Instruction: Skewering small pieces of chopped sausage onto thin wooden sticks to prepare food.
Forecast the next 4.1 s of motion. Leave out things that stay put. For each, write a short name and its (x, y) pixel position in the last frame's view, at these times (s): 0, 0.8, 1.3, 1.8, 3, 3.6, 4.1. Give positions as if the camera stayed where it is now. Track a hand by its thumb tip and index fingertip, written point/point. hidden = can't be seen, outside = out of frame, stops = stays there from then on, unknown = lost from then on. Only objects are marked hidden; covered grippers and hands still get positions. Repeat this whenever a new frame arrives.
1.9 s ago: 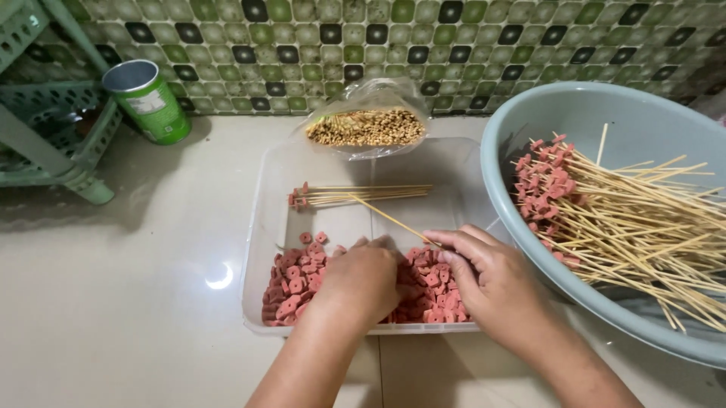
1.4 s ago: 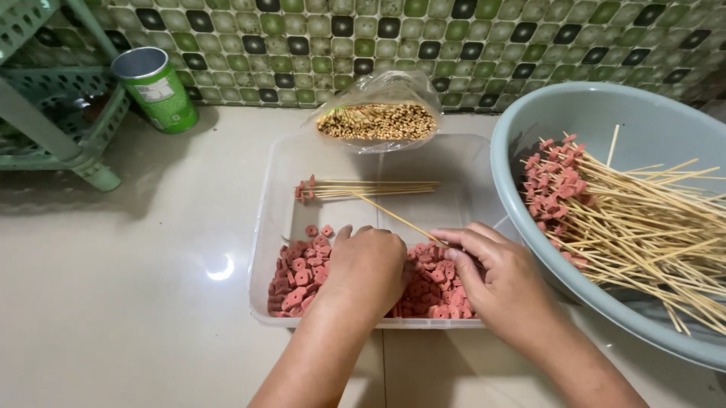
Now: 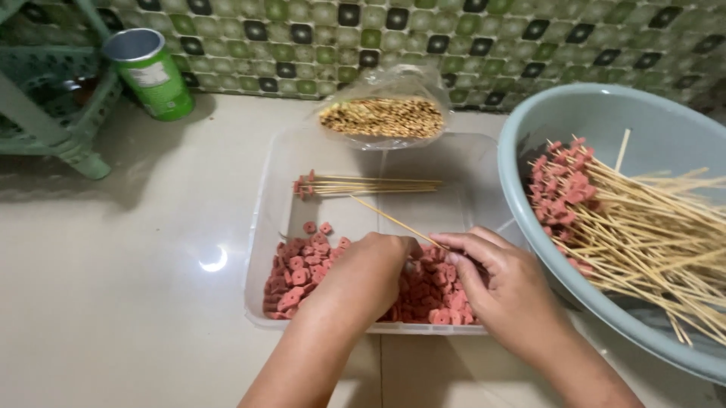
small pink sausage slice: hidden (361, 204) (362, 200) (357, 192) (365, 199) (375, 210) (375, 209)
left hand: (374, 271)/(421, 259) (371, 207)/(351, 172) (357, 193)/(349, 178) (346, 188)/(342, 174) (360, 187)/(346, 171) (375, 198)/(361, 181) (378, 199)/(370, 186)
right hand: (460, 257)/(434, 237) (450, 262)/(426, 234) (451, 265)/(425, 237) stops

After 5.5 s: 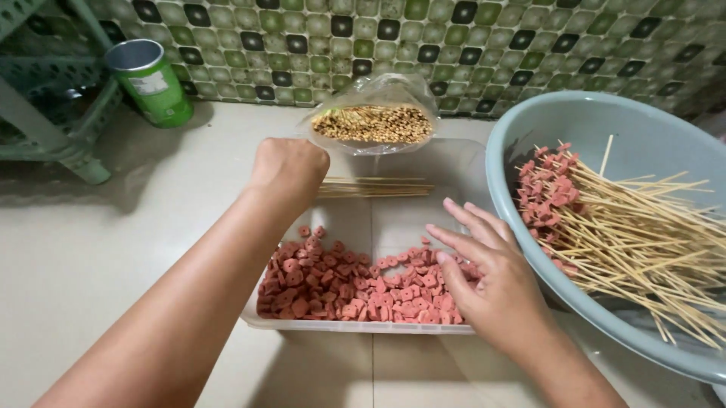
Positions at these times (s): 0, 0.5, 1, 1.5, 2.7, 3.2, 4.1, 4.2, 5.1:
left hand: (292, 182)/(306, 185) (361, 219)/(344, 198) (365, 137)/(368, 129) (356, 124)/(365, 124) (349, 124)/(359, 138) (353, 137)/(355, 139) (400, 152)/(412, 150) (420, 170)/(429, 168) (423, 219)/(424, 268)
right hand: (442, 257)/(427, 228) (439, 258)/(424, 236) (442, 258)/(426, 241) (442, 259)/(424, 246) (440, 260)/(422, 245) (437, 262)/(421, 247) (433, 261)/(420, 245) (444, 254)/(424, 237) (456, 215)/(430, 203)

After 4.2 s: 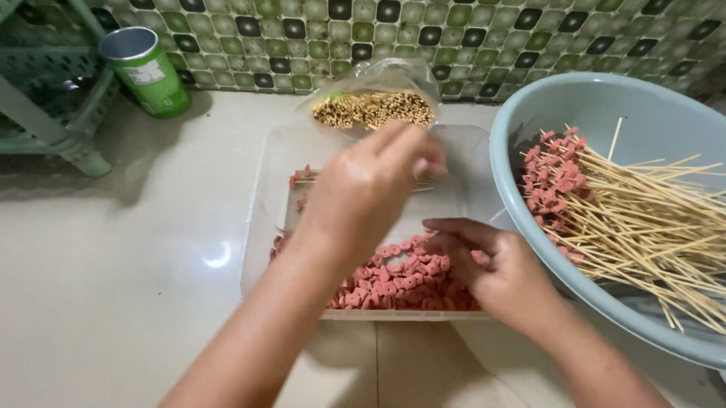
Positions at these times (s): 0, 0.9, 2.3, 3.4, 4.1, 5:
thin wooden skewer: hidden (448, 177) (405, 214) (397, 218) (398, 220) (396, 225)
small pink sausage slice: hidden hidden hidden (338, 188) (349, 196) (359, 206)
left hand: (421, 159)/(430, 157) (425, 208)/(427, 258) (352, 264)/(383, 257) (337, 185)/(333, 178) (347, 187)/(332, 166) (365, 201)/(366, 195)
right hand: (447, 244)/(426, 227) (458, 204)/(432, 193) (442, 245)/(426, 232) (443, 254)/(420, 223) (444, 256)/(420, 226) (440, 256)/(415, 228)

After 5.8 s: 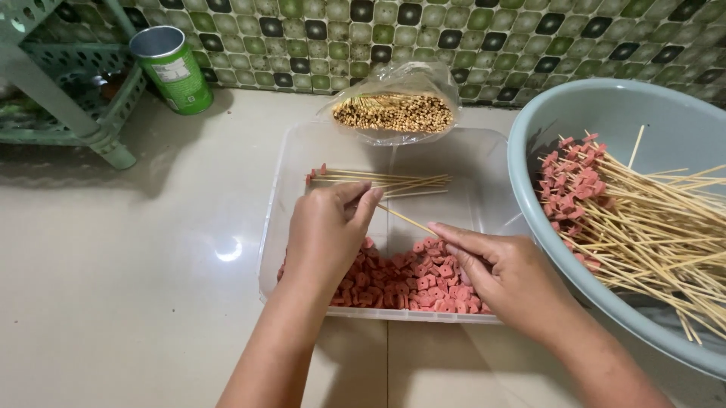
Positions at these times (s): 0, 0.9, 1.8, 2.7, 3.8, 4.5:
thin wooden skewer: (412, 222) (412, 222) (386, 185) hidden hidden hidden
left hand: (377, 191)/(377, 191) (378, 197)/(379, 193) (313, 175)/(327, 180) (375, 129)/(376, 148) (388, 117)/(393, 119) (527, 288)/(505, 281)
right hand: (457, 256)/(432, 227) (458, 257)/(434, 227) (450, 252)/(436, 224) (448, 253)/(435, 233) (459, 252)/(437, 232) (456, 217)/(440, 193)

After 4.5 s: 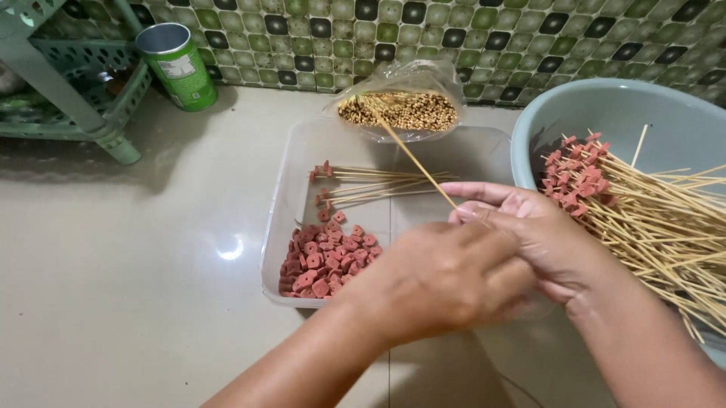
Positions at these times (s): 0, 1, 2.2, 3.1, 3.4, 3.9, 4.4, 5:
thin wooden skewer: (422, 169) (431, 208) (437, 193) (437, 193) (432, 205) (419, 210) stops
left hand: (531, 283)/(509, 276) (397, 259)/(407, 267) (428, 269)/(448, 268) (411, 285)/(436, 246) (394, 204)/(387, 184) (354, 174)/(344, 164) (354, 175)/(341, 160) (369, 183)/(372, 176)
right hand: (459, 214)/(444, 191) (474, 238)/(451, 221) (482, 231)/(464, 212) (484, 235)/(464, 213) (474, 245)/(450, 209) (474, 249)/(440, 217) stops

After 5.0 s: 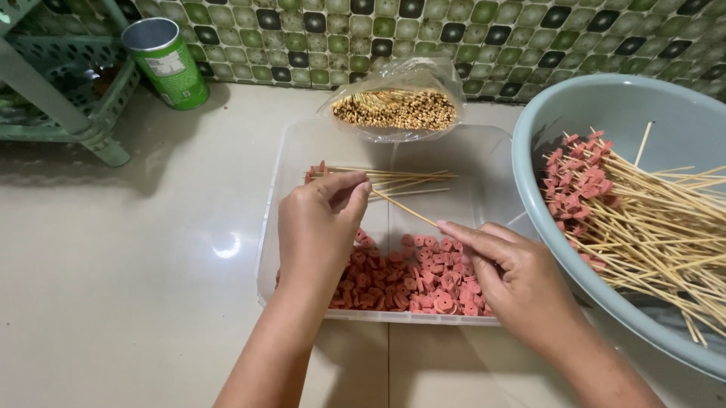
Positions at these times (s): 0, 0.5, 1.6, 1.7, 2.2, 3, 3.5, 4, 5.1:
left hand: (365, 188)/(369, 180) (386, 220)/(389, 205) (428, 134)/(401, 160) (409, 102)/(400, 125) (374, 118)/(381, 88) (364, 135)/(380, 126) (442, 125)/(455, 121) (518, 275)/(515, 292) (411, 274)/(423, 284)
right hand: (473, 255)/(439, 224) (471, 257)/(439, 228) (457, 255)/(453, 243) (460, 255)/(446, 242) (458, 256)/(443, 236) (465, 257)/(443, 241) (467, 251)/(445, 236) (455, 224)/(439, 203) (482, 250)/(454, 221)

